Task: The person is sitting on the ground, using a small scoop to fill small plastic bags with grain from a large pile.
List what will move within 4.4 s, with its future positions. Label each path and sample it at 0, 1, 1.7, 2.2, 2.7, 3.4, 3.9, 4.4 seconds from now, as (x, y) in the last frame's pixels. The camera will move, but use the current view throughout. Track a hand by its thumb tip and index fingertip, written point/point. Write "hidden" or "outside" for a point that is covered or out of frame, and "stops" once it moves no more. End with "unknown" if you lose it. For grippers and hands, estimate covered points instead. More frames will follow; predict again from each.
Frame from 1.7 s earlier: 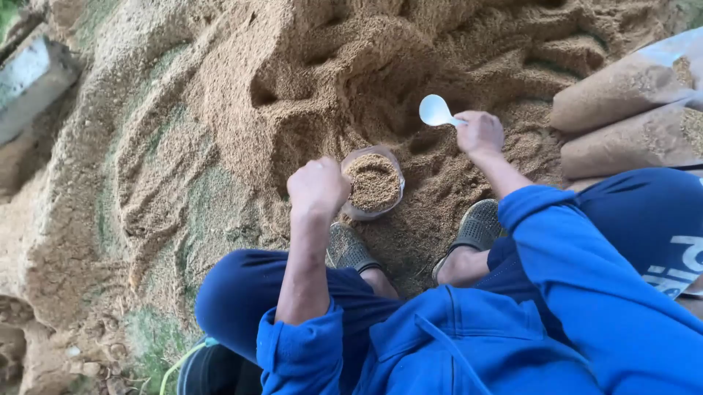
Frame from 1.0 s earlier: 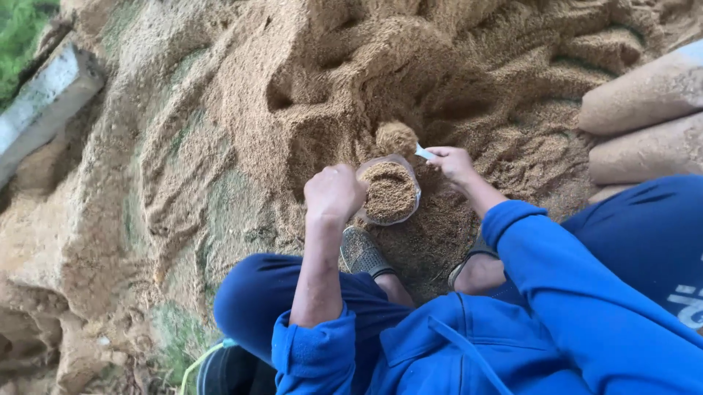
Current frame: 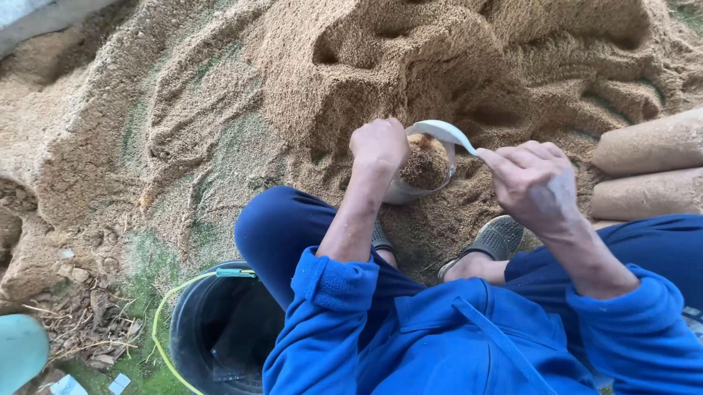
white plastic scoop: (448, 134) (424, 139) (460, 109) (469, 119) (484, 113) (473, 118) (496, 95) (519, 110)
plastic bag full of grain: (421, 167) (420, 176) (438, 168) (452, 172) (467, 163) (463, 153) (466, 149) (475, 140)
left hand: (392, 140)/(391, 147) (400, 150)/(391, 155) (404, 164)/(400, 167) (417, 163)/(413, 170) (428, 156)/(424, 161) (424, 143)/(419, 153) (425, 142)/(418, 150) (445, 132)/(435, 143)
right hand: (495, 160)/(482, 154) (445, 166)/(450, 176) (484, 145)/(477, 157) (492, 155)/(497, 164) (503, 152)/(507, 163) (499, 147)/(499, 164) (514, 104)/(525, 108) (511, 134)/(506, 144)

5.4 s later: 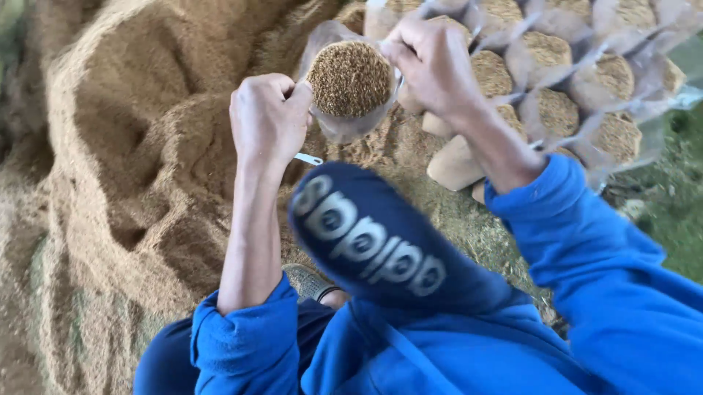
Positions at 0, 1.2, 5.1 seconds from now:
plastic bag full of grain: (349, 82) (623, 195) hidden
left hand: (299, 89)/(297, 124) (585, 203)/(579, 210) outside
right hand: (387, 48)/(390, 58) (665, 172)/(662, 172) unknown

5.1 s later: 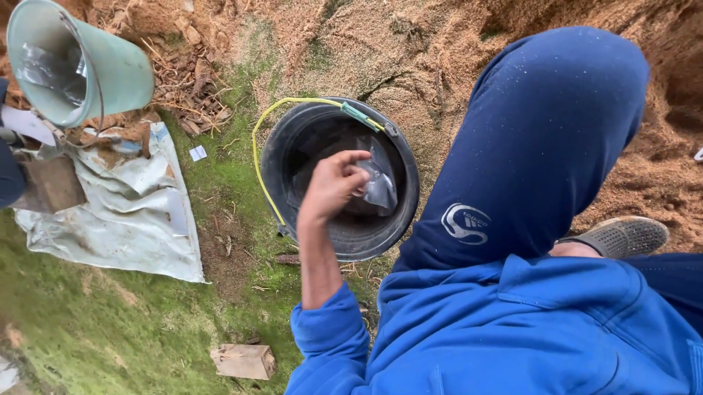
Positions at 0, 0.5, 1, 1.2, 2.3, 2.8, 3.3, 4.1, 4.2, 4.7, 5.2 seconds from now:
white plastic scoop: (699, 155) (699, 155) (699, 155) (699, 155) (699, 155) (699, 155) (699, 155) (699, 155) (699, 155) (694, 141) (691, 131)
clear plastic bag: (376, 178) (461, 156) outside outside outside outside outside outside outside outside outside
left hand: (366, 178)/(370, 155) (419, 176)/(431, 135) outside outside outside outside outside outside outside outside outside

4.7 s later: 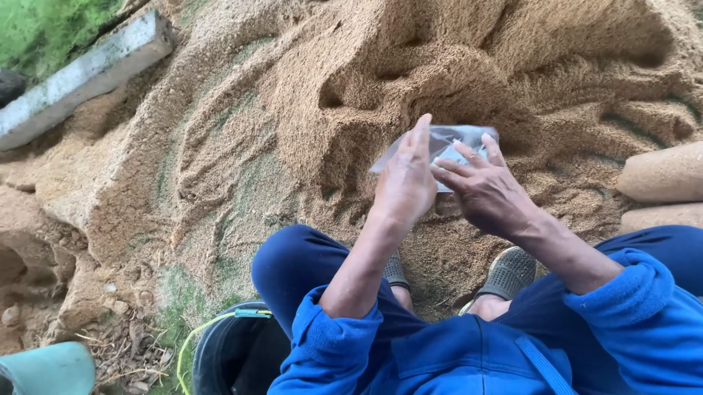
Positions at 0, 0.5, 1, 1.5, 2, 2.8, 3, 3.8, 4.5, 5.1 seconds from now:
white plastic scoop: (483, 141) (482, 140) (481, 139) (486, 133) (499, 119) (483, 113) (484, 117) (465, 135) (417, 139) (422, 197)
clear plastic bag: (445, 151) (431, 154) (396, 157) (405, 163) (446, 174) (441, 183) (444, 182) (438, 185) (426, 183) (371, 128)
left hand: (414, 168)/(420, 116) (395, 140)/(401, 139) (365, 130)/(369, 134) (375, 135)/(378, 141) (414, 151)/(420, 151) (411, 160)/(412, 154) (414, 157)/(414, 155) (414, 167)/(413, 160) (383, 172)/(384, 175) (333, 133)/(343, 133)
right hand: (456, 183)/(433, 173) (469, 154)/(457, 147) (492, 178)/(500, 167) (491, 165)/(494, 166) (498, 142)/(496, 141) (506, 130)/(503, 125) (521, 134)/(512, 129) (496, 153)/(502, 152) (441, 159)/(447, 164) (447, 206)/(450, 207)

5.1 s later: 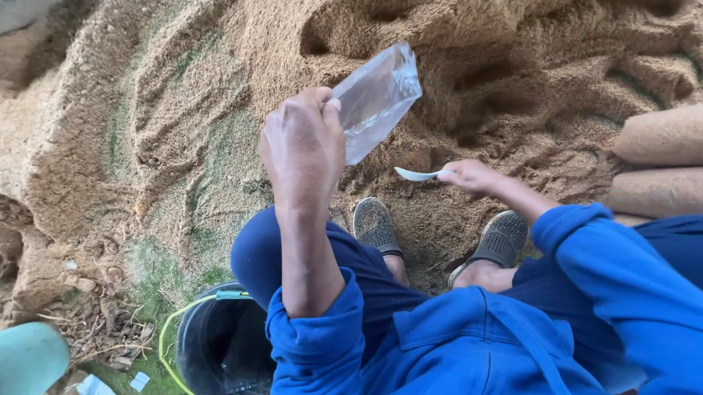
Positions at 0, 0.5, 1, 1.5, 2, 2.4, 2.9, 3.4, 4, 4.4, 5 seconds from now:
white plastic scoop: (417, 174) (427, 119) (379, 160) (408, 163) (422, 141) (447, 126) (474, 136) (473, 123) (497, 93) (509, 97) (447, 139)
clear plastic bag: (373, 101) (364, 67) (354, 73) (362, 67) (378, 76) (403, 89) (437, 130) (443, 146) (441, 155) (441, 159) (432, 165)
left hand: (325, 106)/(336, 106) (314, 89)/(312, 78) (314, 89)/(308, 76) (321, 93)/(318, 81) (339, 99)/(337, 89) (361, 111)/(358, 105) (399, 134)/(395, 138) (418, 157)/(410, 169) (422, 136)/(415, 150) (415, 133)/(411, 142) (405, 138)/(403, 145)
right hand: (440, 182)/(443, 182) (445, 119)/(451, 133) (396, 157)/(404, 168) (436, 165)/(439, 177) (443, 152)/(440, 158) (466, 143)/(473, 147) (494, 133)/(504, 143) (478, 126)/(479, 129) (514, 114)/(514, 119) (540, 123)/(538, 127) (489, 149)/(496, 154)

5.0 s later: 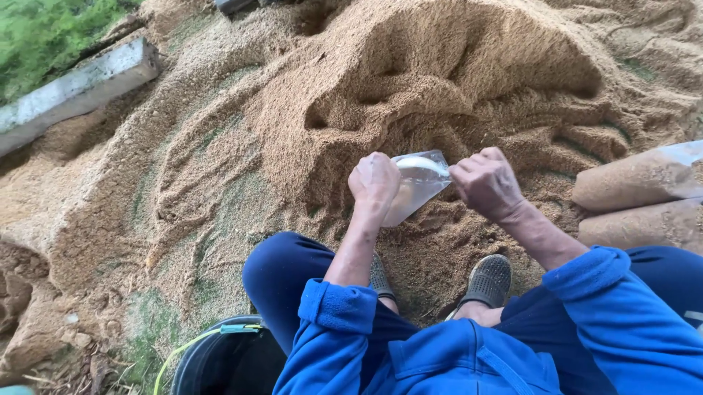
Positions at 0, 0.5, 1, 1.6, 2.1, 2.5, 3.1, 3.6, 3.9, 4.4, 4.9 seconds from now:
white plastic scoop: (423, 165) (458, 137) (477, 146) (440, 154) (457, 177) (466, 202) (466, 202) (466, 202) (466, 202) (466, 202) (457, 183)
clear plastic bag: (413, 187) (412, 186) (421, 180) (427, 180) (424, 196) (425, 193) (431, 177) (426, 196) (435, 196) (431, 190) (425, 189)
left hand: (390, 165)/(389, 173) (390, 178)/(383, 181) (387, 176)/(386, 181) (399, 171)/(394, 178) (394, 181)/(387, 188) (393, 181)/(386, 188) (395, 173)/(392, 181) (400, 175)/(399, 180) (405, 176)/(404, 181) (395, 182)/(394, 186) (383, 178)/(382, 184)
right hand: (456, 171)/(461, 174) (480, 155)/(481, 153) (488, 165)/(487, 163) (448, 163)/(447, 155) (468, 189)/(466, 183) (466, 177)/(465, 165) (455, 149)/(456, 147) (495, 117)/(494, 115) (434, 121)/(434, 121) (473, 197)/(480, 190) (466, 197)/(468, 198)

